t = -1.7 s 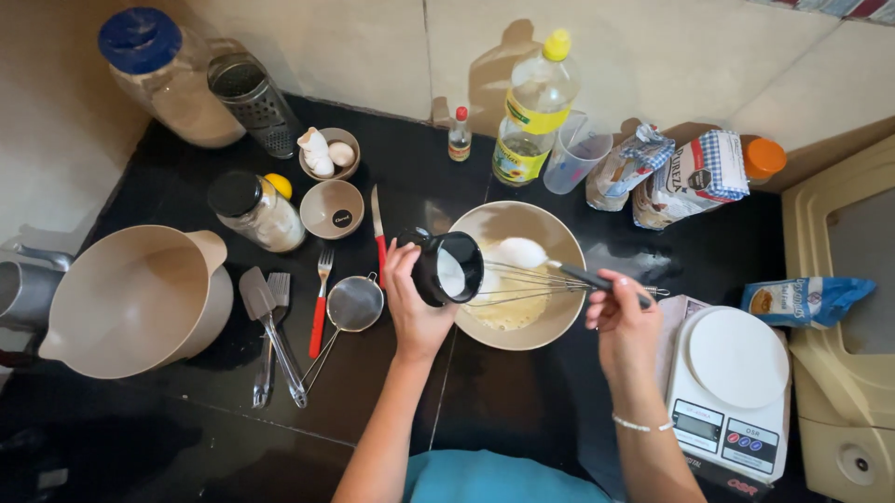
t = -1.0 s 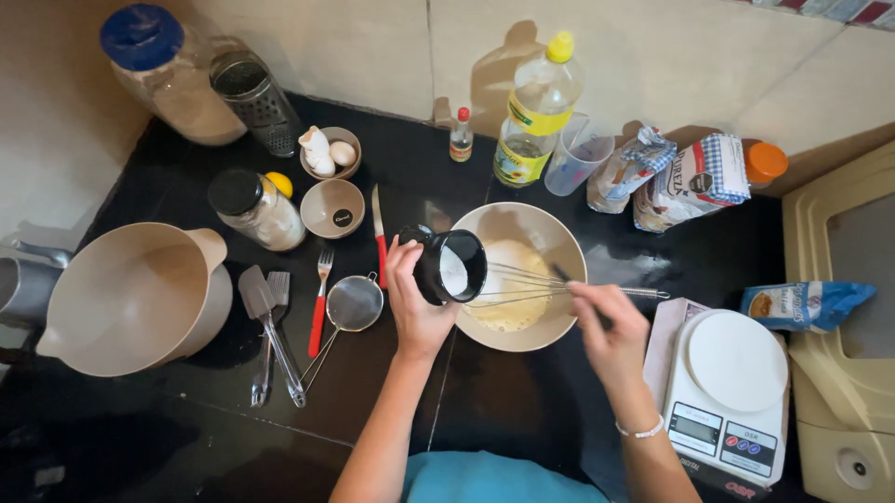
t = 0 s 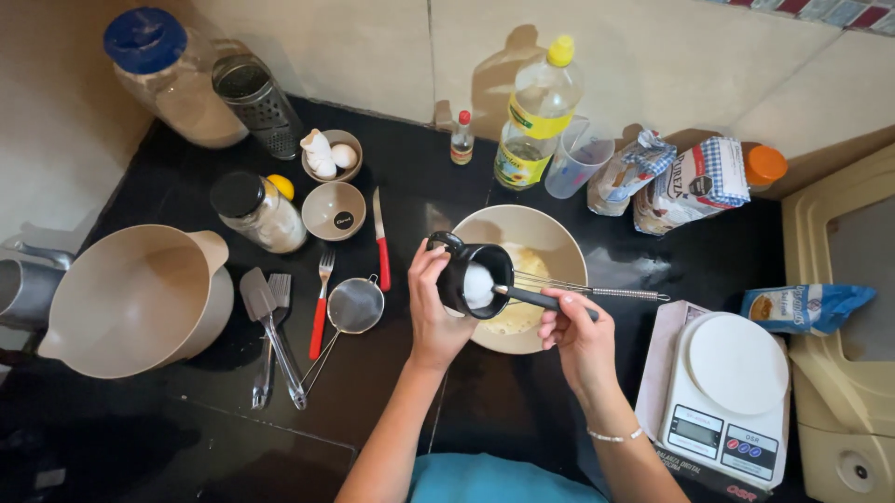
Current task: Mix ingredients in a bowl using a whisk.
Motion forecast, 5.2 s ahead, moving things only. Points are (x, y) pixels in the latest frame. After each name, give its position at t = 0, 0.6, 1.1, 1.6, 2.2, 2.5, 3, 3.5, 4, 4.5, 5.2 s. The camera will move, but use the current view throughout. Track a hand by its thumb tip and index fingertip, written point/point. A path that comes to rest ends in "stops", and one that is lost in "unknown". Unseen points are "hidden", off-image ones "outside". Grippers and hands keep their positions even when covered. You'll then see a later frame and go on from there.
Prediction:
black mug: (474, 279) (445, 269) (448, 270) (453, 273) (474, 279) (472, 276) (443, 263) (445, 265) (477, 278) (463, 273) (448, 267)
black-handled spoon: (529, 296) (579, 271) (580, 279) (590, 280) (521, 302) (524, 297) (569, 278) (570, 285) (526, 299) (532, 290) (560, 295)
left hand: (485, 289)/(450, 256) (454, 278)/(415, 253) (458, 285)/(414, 253) (476, 298)/(421, 252) (471, 293)/(464, 256) (472, 290)/(456, 250) (448, 287)/(409, 248) (453, 286)/(414, 249) (476, 290)/(456, 255) (468, 289)/(436, 252) (460, 287)/(413, 249)
right hand: (563, 297)/(546, 290) (616, 284)/(605, 273) (592, 294)/(592, 279) (625, 299)/(613, 287) (550, 306)/(536, 296) (556, 297)/(541, 289) (608, 288)/(594, 278) (588, 300)/(584, 286) (548, 310)/(539, 300) (573, 296)/(559, 288) (582, 319)/(576, 307)

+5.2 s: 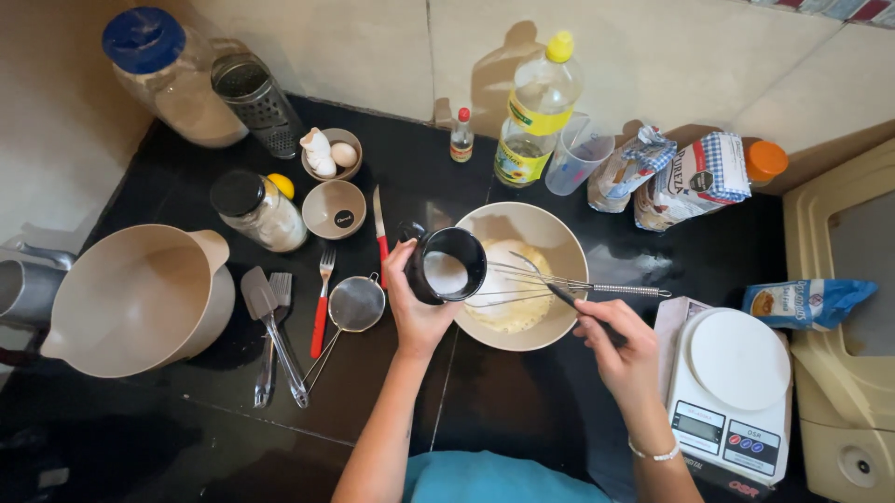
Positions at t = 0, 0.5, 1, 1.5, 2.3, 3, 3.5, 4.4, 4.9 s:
black mug: (447, 265) (440, 267) (480, 278) (458, 268) (486, 261) (503, 256) (493, 253) (424, 228) (410, 218)
black-handled spoon: (559, 292) (573, 298) (524, 299) (536, 284) (592, 287) (579, 297) (567, 293) (460, 229) (422, 213)
left hand: (459, 285)/(412, 247) (464, 288)/(406, 244) (461, 290)/(480, 258) (471, 288)/(430, 247) (467, 259)/(497, 247) (504, 258)/(515, 254) (485, 249)/(505, 246) (452, 256)/(396, 217) (438, 233)/(387, 217)
right hand: (582, 316)/(576, 304) (615, 323)/(605, 305) (551, 305)/(536, 295) (583, 292)/(568, 282) (614, 301)/(609, 287) (596, 307)/(590, 296) (579, 311)/(573, 300) (548, 310)/(545, 291) (628, 311)/(638, 305)

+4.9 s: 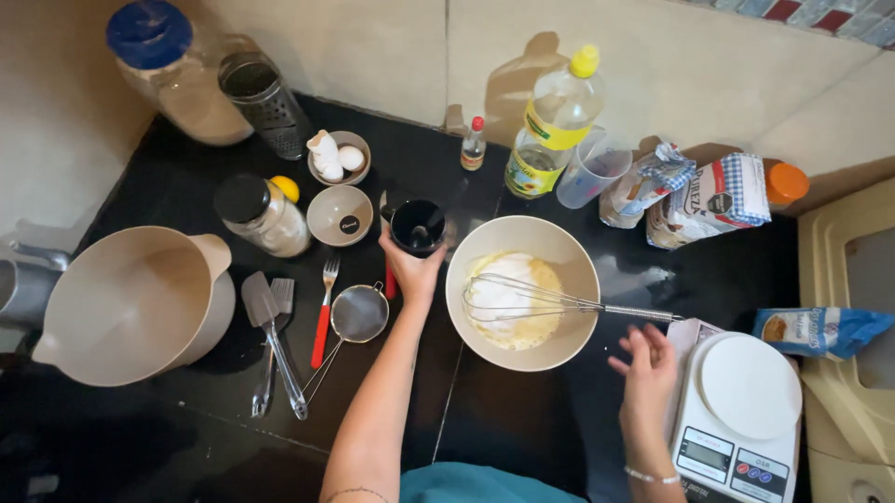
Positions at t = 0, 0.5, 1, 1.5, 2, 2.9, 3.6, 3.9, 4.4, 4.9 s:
metal wire whisk: (575, 305) (568, 300) (576, 298) (566, 289) (575, 295) (574, 302) (578, 293) (570, 295) (612, 301) (582, 301)
left hand: (444, 245)/(392, 226) (438, 248)/(386, 224) (456, 314)/(446, 267) (455, 300)/(446, 264) (457, 300)/(447, 266) (455, 297)/(444, 265) stops
right hand: (638, 334)/(647, 327) (618, 292)/(602, 292) (601, 284)/(600, 288) (614, 263)/(598, 269) (613, 299)/(604, 298) (622, 298)/(603, 328) (619, 279)/(595, 314) (638, 267)/(614, 302) (702, 277)/(663, 315) (641, 256)/(620, 295)

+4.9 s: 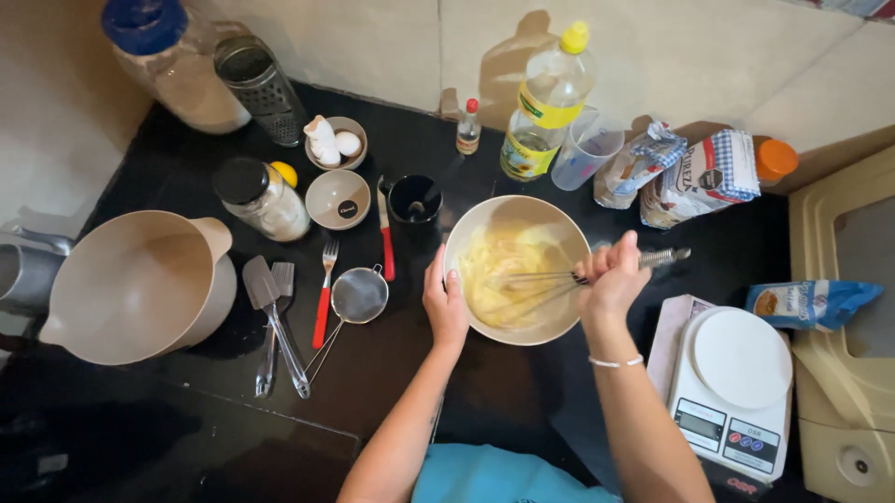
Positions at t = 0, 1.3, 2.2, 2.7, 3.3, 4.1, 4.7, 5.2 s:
metal wire whisk: (578, 277) (579, 264) (575, 266) (564, 266) (565, 249) (542, 248) (564, 252) (600, 271)
right hand: (634, 231)/(614, 270) (625, 237)/(602, 273) (619, 234)/(597, 269) (596, 210)/(595, 254) (629, 235)/(595, 262) (587, 186)/(575, 231) (621, 228)/(591, 261) (658, 213)/(638, 260)

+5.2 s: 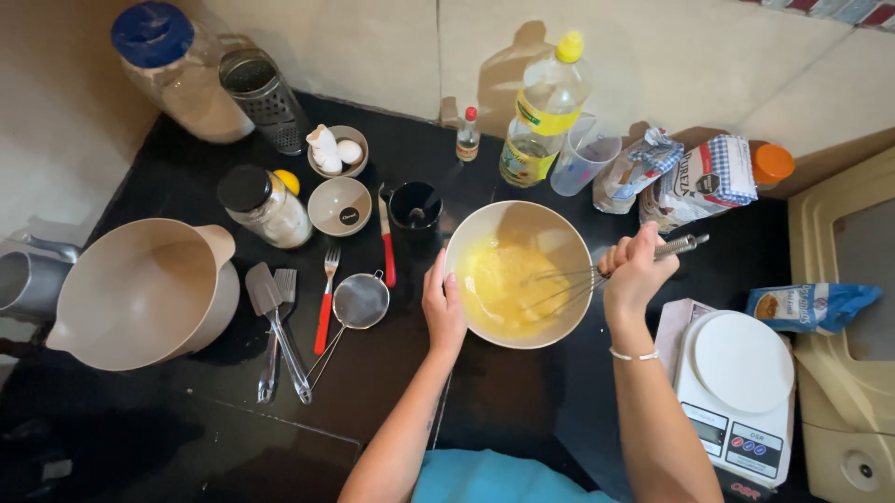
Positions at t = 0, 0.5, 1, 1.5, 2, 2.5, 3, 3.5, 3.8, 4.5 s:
metal wire whisk: (598, 274) (561, 284) (561, 303) (573, 270) (575, 291) (561, 313) (573, 277) (565, 307) (564, 309) (580, 300)
left hand: (449, 276)/(443, 250) (450, 277)/(443, 250) (452, 277)/(443, 251) (453, 278)/(443, 250) (452, 278)/(443, 251) (450, 277)/(444, 250) (446, 279)/(442, 253) (452, 300)/(438, 278) (432, 249)/(436, 237) (441, 269)/(444, 250)
right hand: (654, 216)/(636, 262) (549, 286)/(556, 272) (559, 316)/(559, 327) (599, 295)/(578, 275) (586, 307)/(585, 301) (565, 328)/(558, 316) (583, 306)/(568, 276) (573, 324)/(557, 297) (572, 329)/(555, 302) (579, 309)/(570, 283)

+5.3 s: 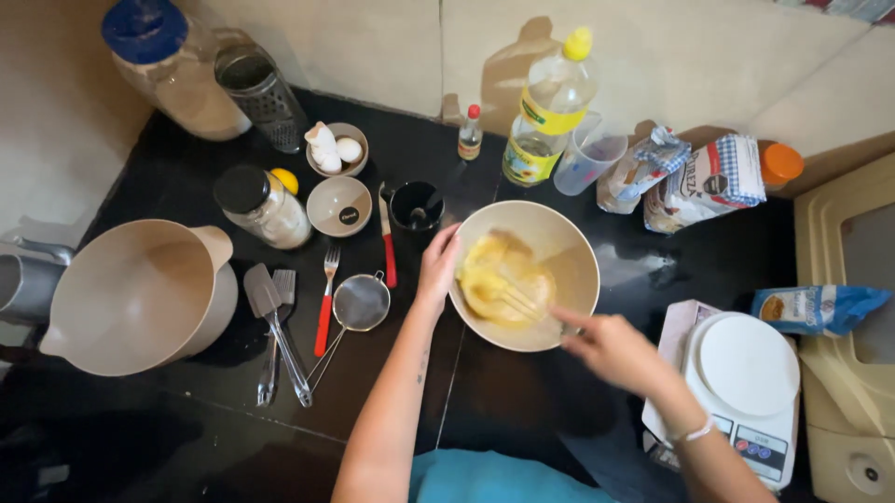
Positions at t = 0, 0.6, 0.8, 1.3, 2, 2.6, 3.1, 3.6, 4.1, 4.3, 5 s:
metal wire whisk: (561, 327) (561, 333) (567, 312) (588, 304) (577, 311) (587, 298) (577, 306) (561, 330) (592, 309) (567, 325) (594, 307)
left hand: (458, 237)/(461, 224) (447, 257)/(450, 239) (446, 274)/(445, 254) (426, 249)/(426, 236) (452, 269)/(448, 244) (464, 249)/(461, 229) (447, 273)/(443, 251) (432, 262)/(432, 249) (450, 251)/(456, 234) (443, 254)/(451, 236) (444, 256)/(453, 239)
right hand: (568, 343)/(551, 311) (563, 350)/(548, 321) (569, 336)/(561, 321) (585, 326)/(573, 288) (579, 334)/(569, 301) (592, 325)/(580, 290) (587, 332)/(573, 298) (560, 348)/(548, 324) (591, 327)/(583, 293) (567, 342)/(553, 309) (594, 321)/(587, 290)

